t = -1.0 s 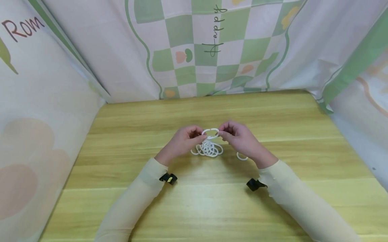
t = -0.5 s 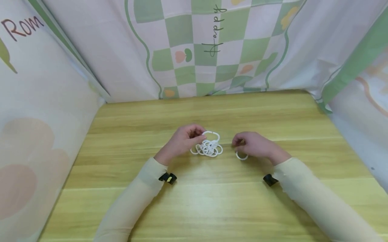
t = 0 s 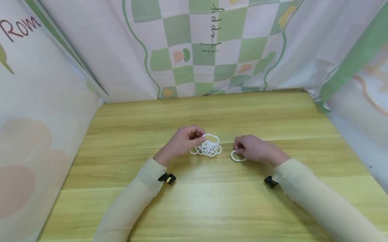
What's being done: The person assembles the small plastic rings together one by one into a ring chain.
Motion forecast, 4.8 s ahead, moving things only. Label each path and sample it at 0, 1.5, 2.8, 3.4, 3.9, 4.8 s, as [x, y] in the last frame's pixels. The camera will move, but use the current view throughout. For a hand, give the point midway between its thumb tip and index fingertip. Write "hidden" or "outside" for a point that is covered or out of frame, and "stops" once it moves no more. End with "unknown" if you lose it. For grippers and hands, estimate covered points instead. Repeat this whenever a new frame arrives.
white plastic ring chain: [208, 147] [207, 147] [207, 148] [210, 140] [234, 137] [201, 133]
white plastic ring: [239, 155] [218, 135] [217, 135] [228, 107] [277, 110] [253, 128]
left hand: [214, 138] [214, 141] [214, 144] [213, 141] [213, 148] [166, 136]
right hand: [244, 151] [230, 135] [229, 136] [242, 111] [287, 112] [265, 127]

